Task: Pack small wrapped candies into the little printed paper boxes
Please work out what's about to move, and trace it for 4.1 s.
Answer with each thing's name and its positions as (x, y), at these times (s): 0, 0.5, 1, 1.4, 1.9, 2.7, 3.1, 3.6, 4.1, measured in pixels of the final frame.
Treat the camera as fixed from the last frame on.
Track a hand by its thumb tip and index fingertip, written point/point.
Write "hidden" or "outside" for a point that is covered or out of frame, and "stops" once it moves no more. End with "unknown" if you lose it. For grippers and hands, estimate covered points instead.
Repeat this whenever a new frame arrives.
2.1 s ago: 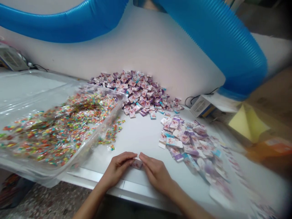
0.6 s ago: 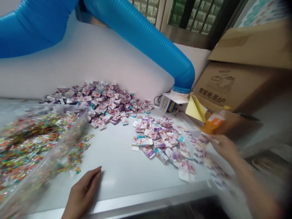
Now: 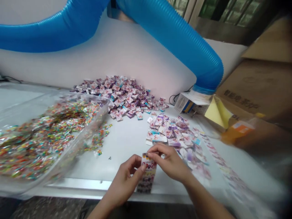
nail sticker sheet: (147, 173) (135, 192) (135, 186) (140, 180) (144, 171) (165, 160) (149, 151) (127, 160) (113, 164)
small printed paper box: (150, 139) (150, 139) (150, 139) (150, 139) (150, 139) (159, 143) (139, 157) (125, 165) (115, 169)
left hand: (147, 165)/(147, 170) (139, 172)/(139, 174) (138, 177)/(136, 181) (140, 181)/(142, 167) (143, 169)/(140, 178) (151, 149)/(157, 144) (136, 161)/(138, 154) (122, 171)/(124, 160) (112, 175)/(114, 164)
right hand: (149, 154)/(148, 157) (140, 168)/(140, 168) (137, 174)/(138, 174) (140, 169)/(140, 167) (148, 169)/(146, 172) (171, 159)/(168, 161) (155, 150)/(151, 149) (133, 156)/(133, 158) (117, 164)/(117, 161)

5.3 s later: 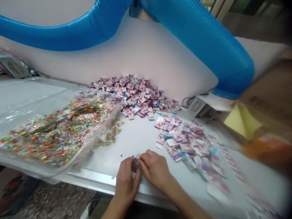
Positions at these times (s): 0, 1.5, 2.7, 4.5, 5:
nail sticker sheet: hidden hidden hidden (248, 177) (247, 168)
left hand: (137, 168)/(135, 157) (135, 162)/(134, 161) (134, 166)/(135, 161) unknown
right hand: (142, 161)/(141, 164) (138, 163)/(132, 161) (139, 169)/(131, 162) (240, 171)/(234, 167) (273, 164)/(269, 162)

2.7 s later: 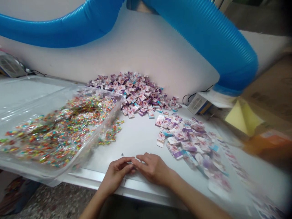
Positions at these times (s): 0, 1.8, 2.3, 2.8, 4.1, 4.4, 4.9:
nail sticker sheet: hidden (248, 173) (248, 164) (173, 196) (148, 189) (149, 182) (153, 177)
right hand: (140, 168)/(132, 161) (240, 168)/(234, 164) (274, 160)/(270, 158) (184, 180)/(181, 178) (154, 168)/(152, 166) (156, 168)/(154, 172) (154, 167)/(153, 164)

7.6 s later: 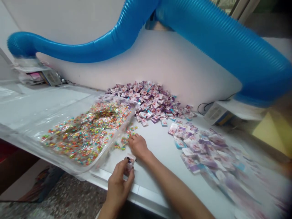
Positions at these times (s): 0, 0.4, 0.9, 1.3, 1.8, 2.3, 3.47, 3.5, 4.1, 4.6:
nail sticker sheet: (130, 160) (145, 158) hidden hidden hidden hidden hidden hidden hidden hidden
small printed paper box: (129, 163) (145, 162) (156, 166) (157, 167) (155, 167) (155, 168) (157, 165) stops
small wrapped candy packet: (130, 137) (152, 144) (157, 161) (157, 163) (155, 162) hidden hidden hidden hidden hidden
left hand: (131, 169)/(129, 160) (145, 167)/(144, 158) (155, 168)/(152, 157) (158, 169)/(154, 161) (157, 170)/(152, 160) (158, 172)/(155, 162) (157, 165)/(152, 165) (157, 165)/(152, 164) (156, 161)/(154, 159) (156, 161)/(153, 160)
right hand: (128, 142)/(127, 142) (153, 143)/(150, 142) (163, 164)/(158, 161) (162, 164)/(158, 163) (161, 162)/(159, 165) (160, 167)/(156, 166) (157, 169)/(155, 170) (157, 169)/(154, 170) (160, 162)/(154, 161) (162, 171)/(155, 163)

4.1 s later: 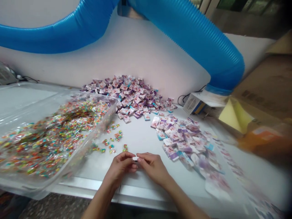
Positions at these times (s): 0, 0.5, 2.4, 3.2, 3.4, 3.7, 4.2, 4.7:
nail sticker sheet: hidden hidden (236, 157) (144, 191) (147, 188) (146, 180) (150, 175) (156, 158)
left hand: (136, 159)/(134, 157) (136, 159)/(134, 158) (133, 155)/(132, 153) (153, 170)/(150, 179) (154, 176)/(154, 178) (151, 175)/(148, 181) (150, 176)/(152, 164) (151, 148)/(149, 156)
right hand: (140, 159)/(134, 159) (142, 168)/(135, 161) (252, 149)/(248, 151) (155, 169)/(155, 174) (151, 171)/(149, 166) (150, 170)/(150, 173) (149, 168)/(148, 165) (160, 159)/(159, 165)

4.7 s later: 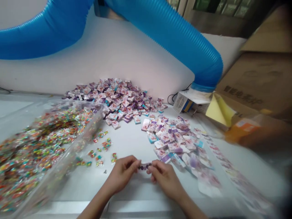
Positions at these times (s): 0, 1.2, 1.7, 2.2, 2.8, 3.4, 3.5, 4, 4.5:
nail sticker sheet: (146, 167) (141, 163) (119, 174) (109, 175) hidden hidden hidden hidden hidden
small printed paper box: hidden (132, 173) (119, 180) (109, 181) (121, 178) (121, 180) (120, 181) (117, 184) (115, 182)
small wrapped candy packet: (114, 158) (114, 158) (114, 158) (119, 161) (120, 172) hidden hidden hidden hidden
left hand: (140, 156)/(138, 165) (133, 161)/(133, 171) (117, 187)/(119, 174) (110, 187)/(108, 176) (123, 182)/(117, 171) (124, 186)/(118, 174) (120, 187)/(119, 175) (115, 183)/(113, 183) (114, 180)/(115, 178)
right hand: (149, 167)/(149, 174) (144, 162)/(148, 170) (121, 170)/(123, 176) (120, 161)/(121, 159) (127, 177)/(121, 180) (123, 177)/(125, 177) (122, 179)/(124, 178) (120, 185)/(119, 180) (119, 179)/(115, 179)

